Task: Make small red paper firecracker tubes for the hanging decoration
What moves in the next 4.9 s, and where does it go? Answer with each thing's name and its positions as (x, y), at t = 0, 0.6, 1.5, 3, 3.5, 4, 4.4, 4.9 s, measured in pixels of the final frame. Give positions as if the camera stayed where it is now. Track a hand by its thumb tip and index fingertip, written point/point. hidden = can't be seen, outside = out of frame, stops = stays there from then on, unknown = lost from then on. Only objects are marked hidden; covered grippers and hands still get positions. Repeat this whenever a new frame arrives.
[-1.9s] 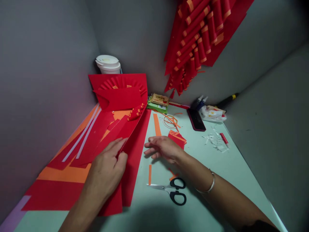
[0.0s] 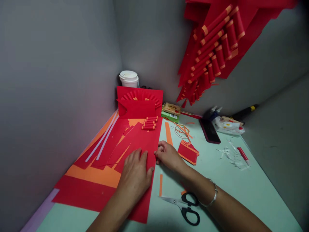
large red paper sheet: (145, 148) (146, 152) (147, 154) (152, 156) (157, 159) (154, 161) (153, 164) (153, 164)
large orange paper sheet: (97, 173) (97, 173) (97, 173) (113, 169) (108, 174) (105, 175) (107, 167) (107, 167)
wide red paper strip: hidden hidden hidden hidden hidden hidden (124, 142) (132, 160)
bunch of long red paper strips: (115, 145) (115, 145) (115, 145) (113, 145) (112, 150) (108, 150) (106, 147) (106, 147)
red paper firecracker tube: (150, 122) (150, 122) (150, 122) (148, 122) (149, 127) stops
red paper firecracker tube: (148, 128) (148, 128) (148, 128) (144, 127) (145, 131) stops
left hand: (148, 165)/(146, 153) (143, 162)/(140, 149) (141, 160)/(137, 148) (130, 153)/(129, 143) (150, 157)/(140, 144) (139, 152)/(133, 142) (129, 150)/(116, 147) (134, 150)/(128, 148)
right hand: (155, 153)/(155, 147) (151, 149)/(153, 148) (157, 145)/(157, 146) (156, 148)/(154, 137) (161, 152)/(161, 141) (158, 154)/(158, 144) (156, 156)/(156, 146) (157, 156)/(157, 144)

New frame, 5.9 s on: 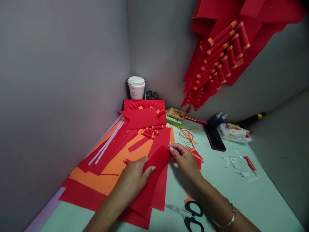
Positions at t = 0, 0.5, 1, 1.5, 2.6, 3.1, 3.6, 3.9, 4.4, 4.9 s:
red card with pleated fan: (145, 106) (145, 106) (145, 106) (145, 106) (144, 116) (143, 115) (149, 118) (188, 110) (207, 108) (207, 111)
notched red paper piece: (142, 118) (142, 118) (142, 118) (142, 118) (148, 127) (149, 127) (152, 128) (190, 118) (207, 112) (208, 118)
bunch of long red paper strips: (111, 150) (109, 149) (117, 149) (116, 157) (116, 152) stops
left hand: (152, 166)/(149, 170) (148, 169)/(147, 170) (149, 171)/(147, 170) (149, 172)/(148, 171) (148, 171)/(148, 168) (148, 170)/(148, 167) (149, 169)/(147, 165) (149, 167)/(147, 164) (148, 166)/(146, 162) (148, 166)/(145, 161)
right hand: (170, 146)/(168, 147) (126, 145)/(121, 142) (132, 147)/(130, 145) (128, 153)/(125, 149) (149, 121)/(145, 102) (150, 122)/(147, 104) (157, 120)/(158, 113) (201, 117)/(203, 111) (218, 114)/(219, 110) (214, 112)/(214, 107)

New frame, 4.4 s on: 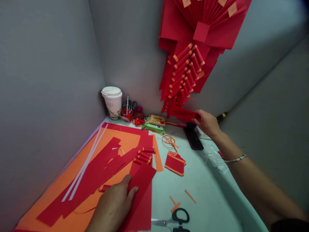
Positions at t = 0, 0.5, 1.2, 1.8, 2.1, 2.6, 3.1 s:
notched red paper piece: (183, 119) (186, 124) (184, 130) (183, 135) stops
left hand: (132, 185)/(130, 180) (131, 185)/(129, 179) (131, 184)/(128, 178) (131, 184)/(129, 178) (131, 184)/(128, 179) (134, 185)/(131, 178) (133, 176)/(134, 172)

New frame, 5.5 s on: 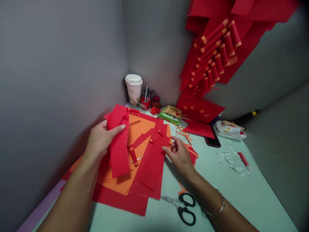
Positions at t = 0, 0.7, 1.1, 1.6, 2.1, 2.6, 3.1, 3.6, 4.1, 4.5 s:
bunch of long red paper strips: (119, 140) (144, 156) (147, 156) (145, 157) (144, 158) (147, 159) (138, 148) stops
red paper firecracker tube: (162, 133) (162, 133) (162, 133) (162, 133) (162, 133) (162, 133) (162, 133) (162, 133) (165, 124) (183, 122)
red paper firecracker tube: hidden hidden hidden hidden hidden hidden (164, 134) (176, 129) (169, 127) (184, 125)
left hand: (126, 126)/(121, 121) (143, 130)/(140, 136) (140, 127)/(139, 135) (144, 136)/(141, 136) (149, 140)/(147, 139) (153, 144)/(151, 143) (136, 132)/(136, 127) (135, 131)/(135, 125) unknown
right hand: (164, 148)/(169, 140) (150, 144)/(154, 149) (152, 145)/(152, 146) (151, 145)/(151, 144) (151, 145)/(152, 146) (169, 132)/(167, 128) (163, 136)/(161, 132) (177, 132)/(175, 128) (168, 128)/(168, 127) (185, 126)/(184, 124)

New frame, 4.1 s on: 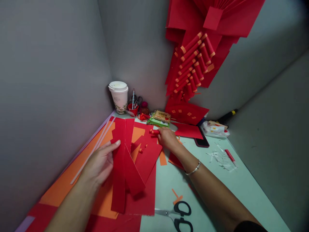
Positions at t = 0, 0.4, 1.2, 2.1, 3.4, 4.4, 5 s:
wide red paper strip: (148, 163) (148, 163) (148, 163) (148, 163) (148, 163) (154, 144) (165, 142)
bunch of long red paper strips: (125, 163) (126, 163) (126, 162) (125, 162) (129, 161) hidden (129, 173)
red paper firecracker tube: (154, 132) (173, 127) (177, 133) stops
red paper firecracker tube: (159, 133) (174, 129) (174, 136) stops
red paper firecracker tube: (143, 149) (143, 149) (143, 149) (146, 150) (167, 134) hidden hidden
right hand: (158, 134)/(158, 133) (175, 130)/(175, 129) (153, 143)/(153, 139) (147, 155)/(150, 149) (162, 135)/(163, 132) (156, 133)/(157, 138) (161, 133)/(160, 131)

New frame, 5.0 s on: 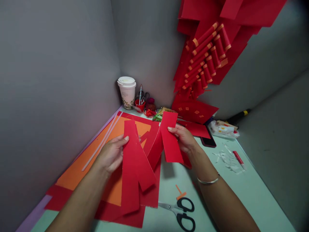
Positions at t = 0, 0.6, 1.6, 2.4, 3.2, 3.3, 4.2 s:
wide red paper strip: (171, 137) (164, 144) (152, 156) (110, 152) (105, 151) (106, 151) (121, 155)
bunch of long red paper strips: (135, 165) (142, 160) (141, 166) (109, 152) (104, 151) (105, 151) (117, 154)
narrow red paper scrap: hidden hidden (144, 130) (134, 146) (130, 131) (124, 135) (166, 126)
small red paper rectangle: hidden (127, 136) (127, 136) (127, 136) (127, 136) (127, 136) (165, 133)
left hand: (132, 140)/(132, 136) (136, 140)/(136, 137) (144, 144)/(143, 141) (101, 136)/(106, 124) (95, 135)/(98, 123) (97, 134)/(99, 123) (114, 138)/(117, 128)
right hand: (167, 129)/(166, 127) (162, 132)/(159, 129) (148, 143)/(149, 143) (145, 144)/(141, 140) (138, 133)/(135, 131) (135, 133)/(130, 131) (159, 129)/(161, 123)

